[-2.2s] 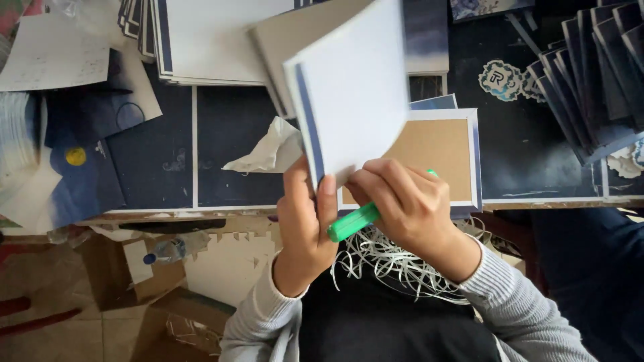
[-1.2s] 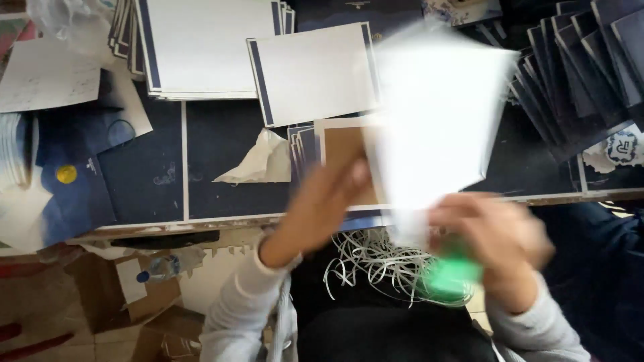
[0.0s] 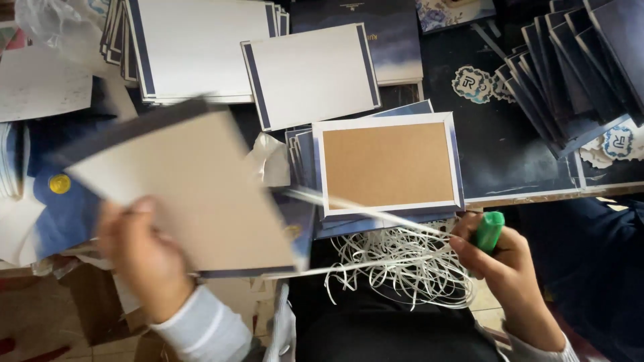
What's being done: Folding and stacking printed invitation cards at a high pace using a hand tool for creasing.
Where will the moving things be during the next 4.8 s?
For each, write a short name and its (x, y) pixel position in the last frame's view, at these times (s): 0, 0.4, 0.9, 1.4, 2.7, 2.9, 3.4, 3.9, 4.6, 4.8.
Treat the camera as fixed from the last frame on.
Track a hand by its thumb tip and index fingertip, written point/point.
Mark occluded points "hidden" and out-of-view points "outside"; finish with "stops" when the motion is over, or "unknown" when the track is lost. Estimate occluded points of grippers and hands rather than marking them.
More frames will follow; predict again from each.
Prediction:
green creasing tool: (486, 236) (450, 274) (469, 228) (520, 207) (527, 192) (483, 181) (452, 167) (450, 162) (457, 172) (466, 171)
blue gatefold invitation card with white back: (191, 191) (106, 169) (241, 194) (497, 125) (391, 193) (381, 177) (370, 171) (371, 166) (374, 168) (381, 173)
thin white tape backing strips: (387, 221) (398, 259) hidden hidden hidden hidden hidden hidden hidden hidden
left hand: (148, 208)/(146, 211) (34, 230)/(27, 216) (251, 146)/(247, 144) (335, 195)/(388, 150) (295, 199)/(307, 200) (324, 184)/(307, 203) (311, 186)/(308, 203) (312, 182)/(308, 199) (319, 165)/(311, 184) (315, 166)/(304, 186)
right hand: (450, 245)/(465, 257) (454, 290)/(456, 281) (447, 254)/(438, 240) (474, 198)/(495, 214) (471, 182)/(506, 145) (446, 173)/(472, 135) (432, 162)/(440, 131) (431, 158)/(440, 128) (437, 168)/(443, 140) (439, 164)/(449, 140)

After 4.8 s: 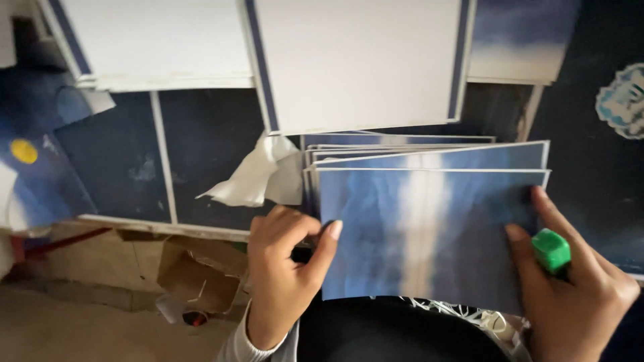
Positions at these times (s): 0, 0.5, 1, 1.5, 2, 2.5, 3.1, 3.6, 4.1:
green creasing tool: (551, 251) (551, 250) (546, 244) (545, 238) (538, 240) (540, 236) (600, 261) (567, 257) (538, 267)
blue gatefold invitation card with white back: (428, 236) (427, 237) (423, 238) (424, 235) (419, 234) (421, 233) (422, 222) (418, 214) (423, 225)
left hand: (335, 222)/(316, 251) (334, 225)/(310, 253) (338, 232)/(313, 256) (345, 217)/(303, 251) (346, 221)/(310, 250) (348, 219)/(305, 252) (351, 224)/(315, 230) (353, 223)/(313, 228) (367, 240)/(306, 234)
right hand: (513, 221)/(545, 193) (511, 220)/(543, 193) (510, 219)/(541, 191) (510, 217)/(538, 188) (512, 224)/(535, 190) (513, 222)/(536, 190) (527, 268)/(543, 238) (507, 268)/(525, 279) (544, 257)/(520, 242)

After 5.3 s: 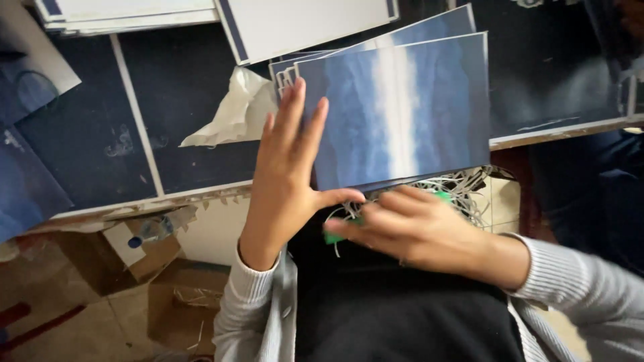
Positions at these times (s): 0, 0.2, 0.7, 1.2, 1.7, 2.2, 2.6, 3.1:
green creasing tool: (382, 216) (455, 141) (480, 98) (325, 103) (341, 166) outside (408, 101) hidden
blue gatefold invitation card with white back: (395, 113) (401, 110) (377, 122) (420, 112) (408, 105) (415, 95) stops
blue gatefold invitation card with white back: (307, 15) (307, 15) (307, 15) (307, 15) (307, 15) (307, 15) outside outside
left hand: (360, 186)/(320, 104) (369, 186)/(328, 112) (297, 186)/(280, 183) (319, 180)/(289, 166) (310, 179)/(293, 182) (308, 113)/(284, 88) (243, 24)/(205, 22) (115, 94)/(110, 40)
right hand: (367, 221)/(336, 215) (420, 178)/(447, 122) (469, 131)/(537, 77) (354, 137)/(332, 96) (379, 177)/(354, 147) outside (394, 121)/(405, 62) unknown

